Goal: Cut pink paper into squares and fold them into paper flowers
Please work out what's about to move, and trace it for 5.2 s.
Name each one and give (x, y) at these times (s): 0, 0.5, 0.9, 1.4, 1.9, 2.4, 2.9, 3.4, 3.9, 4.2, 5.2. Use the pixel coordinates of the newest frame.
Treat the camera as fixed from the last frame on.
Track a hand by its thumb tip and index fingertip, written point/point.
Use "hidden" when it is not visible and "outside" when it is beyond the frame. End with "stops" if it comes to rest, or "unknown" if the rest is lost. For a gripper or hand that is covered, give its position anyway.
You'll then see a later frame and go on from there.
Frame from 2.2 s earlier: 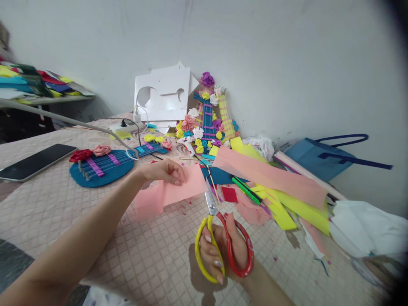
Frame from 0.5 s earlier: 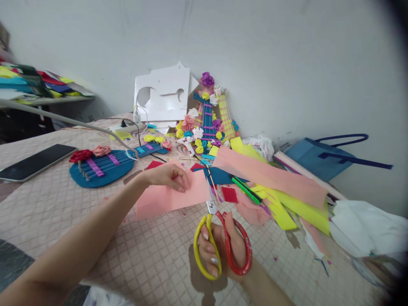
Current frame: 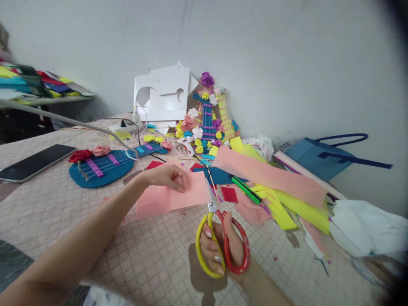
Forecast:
red and yellow scissors: (217, 224) (217, 223) (217, 223) (215, 223) (216, 224) (233, 208) (236, 198) (237, 207) stops
pink paper piece: (172, 197) (173, 198) (173, 198) (172, 200) (173, 202) (173, 198) (172, 201) (183, 207) (213, 203) (214, 202) (215, 200)
left hand: (184, 193)/(187, 191) (185, 197)/(189, 194) (184, 198)/(188, 195) (185, 203)/(190, 198) (185, 203)/(189, 199) (185, 197)/(188, 193) (191, 197)/(193, 194) (192, 208)/(206, 192) (184, 196)/(184, 193) stops
right hand: (227, 211)/(210, 236) (231, 210)/(208, 236) (228, 211)/(209, 235) (231, 211)/(207, 235) (227, 210)/(210, 233) (230, 200)/(226, 210) (238, 195)/(241, 191) (217, 200)/(220, 205) (244, 196)/(246, 196) (247, 195)/(247, 197) (192, 204)/(186, 196)

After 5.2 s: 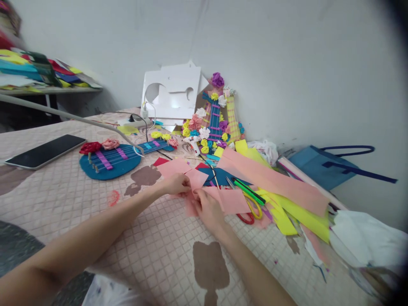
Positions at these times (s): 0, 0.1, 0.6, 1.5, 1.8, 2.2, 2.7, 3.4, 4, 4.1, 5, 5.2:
pink paper piece: (220, 201) (221, 201) (220, 202) (220, 200) (220, 200) (220, 201) (220, 201) (203, 203) (210, 197) (210, 197) (209, 233) (210, 232)
left hand: (189, 192)/(188, 192) (189, 192)/(189, 192) (186, 191)/(188, 191) (186, 196)/(189, 193) (187, 195)/(189, 193) (186, 196)/(189, 193) (190, 195)/(191, 193) (193, 188)/(193, 181) (205, 193)/(200, 194) (205, 194)/(200, 194) (205, 223)/(193, 213) (207, 220)/(192, 210)
right hand: (197, 202)/(192, 195) (194, 202)/(191, 195) (201, 208)/(193, 200) (202, 209)/(198, 210) (197, 211)/(194, 214) (197, 205)/(193, 207) (198, 206)/(195, 208) (211, 198)/(216, 195) (220, 192)/(223, 184) (221, 191)/(223, 184) (213, 204)/(209, 207) (207, 204)/(210, 205)

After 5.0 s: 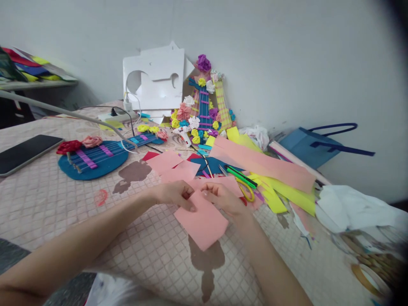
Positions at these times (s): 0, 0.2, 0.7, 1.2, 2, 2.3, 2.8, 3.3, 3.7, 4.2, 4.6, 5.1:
pink paper piece: (201, 221) (202, 219) (202, 214) (201, 212) (197, 205) (193, 199) (191, 194) (192, 189) stops
left hand: (197, 212)/(185, 203) (199, 208)/(184, 201) (197, 200)/(188, 202) (196, 201)/(189, 201) (194, 188)/(187, 191) (188, 184)/(182, 186) (185, 181)/(180, 183) (187, 177)/(180, 180) (183, 179)/(178, 182) stops
right hand: (203, 193)/(200, 196) (198, 193)/(202, 194) (200, 190)/(203, 191) (200, 189)/(204, 191) (201, 192)/(200, 189) (205, 194)/(207, 189) (207, 190)/(211, 187) (202, 192)/(208, 177) (211, 187)/(212, 175) (200, 225)/(196, 199) (201, 224)/(199, 196) (208, 207)/(207, 187)

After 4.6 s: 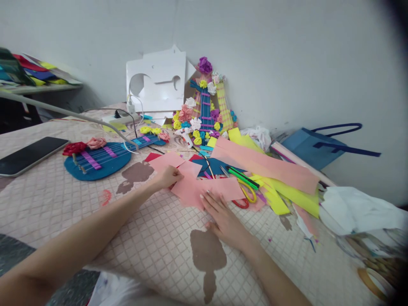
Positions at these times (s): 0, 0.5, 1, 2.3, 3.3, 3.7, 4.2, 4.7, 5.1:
red and yellow scissors: (246, 192) (246, 192) (246, 192) (246, 192) (244, 193) (243, 191) (247, 182) (257, 173) (222, 190)
pink paper piece: (189, 190) (191, 191) (190, 190) (188, 196) (190, 197) (191, 199) (190, 198) (190, 199) (189, 202)
left hand: (183, 178)/(179, 182) (183, 179)/(179, 181) (184, 179)/(180, 182) (193, 170)/(190, 172) (196, 185)/(187, 186) (197, 187)/(188, 189) stops
right hand: (203, 224)/(200, 197) (210, 208)/(208, 188) (204, 227)/(197, 203) (203, 196)/(206, 197) (242, 182)/(244, 185) (240, 190)/(244, 187) (251, 184)/(251, 183) (247, 178)/(250, 174) (207, 193)/(214, 194)

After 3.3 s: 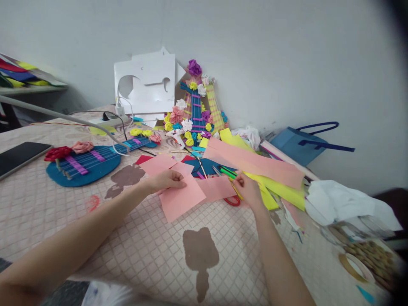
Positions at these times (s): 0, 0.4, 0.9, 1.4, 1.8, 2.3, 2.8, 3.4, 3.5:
red and yellow scissors: (235, 191) (234, 190) (238, 181) (246, 172) (212, 189) (206, 193) (211, 191) stops
pink paper piece: (182, 198) (183, 200) (182, 199) (182, 200) (181, 203) (179, 206) (181, 202) stops
left hand: (188, 186)/(179, 187) (189, 188)/(180, 190) (188, 189)/(180, 190) (189, 188)/(181, 189) (188, 189)/(179, 191) (191, 183)/(187, 186) (186, 198)/(177, 192) (184, 193)/(185, 187) (181, 201)/(183, 196)
right hand: (233, 181)/(235, 183) (232, 189)/(235, 185) (242, 182)/(242, 181) (237, 176)/(240, 173) (198, 193)/(206, 194) (193, 200)/(201, 197) (198, 195)/(205, 194) stops

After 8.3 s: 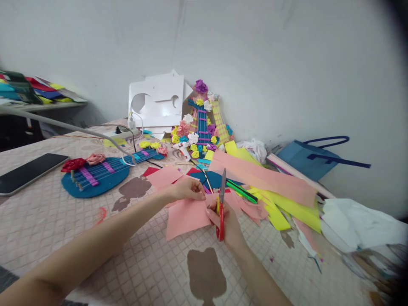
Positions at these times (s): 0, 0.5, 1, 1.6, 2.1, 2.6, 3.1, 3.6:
red and yellow scissors: (221, 209) (222, 208) (221, 208) (219, 209) (220, 209) (215, 224) (209, 236) (209, 236)
pink paper piece: (189, 217) (192, 214) (189, 212) (184, 210) (185, 212) (178, 190) (175, 187) (175, 187)
left hand: (207, 200)/(203, 198) (202, 194)/(201, 191) (194, 206)/(195, 192) (189, 208)/(191, 206) (185, 217)/(193, 209) (181, 188)/(182, 184) (177, 185)/(178, 180) (177, 186)/(177, 181)
right hand: (206, 210)/(212, 211) (208, 210)/(214, 210) (207, 211)/(213, 210) (205, 213)/(211, 210) (206, 212)/(212, 209) (204, 219)/(199, 210) (214, 226)/(192, 250) (213, 223)/(192, 250)

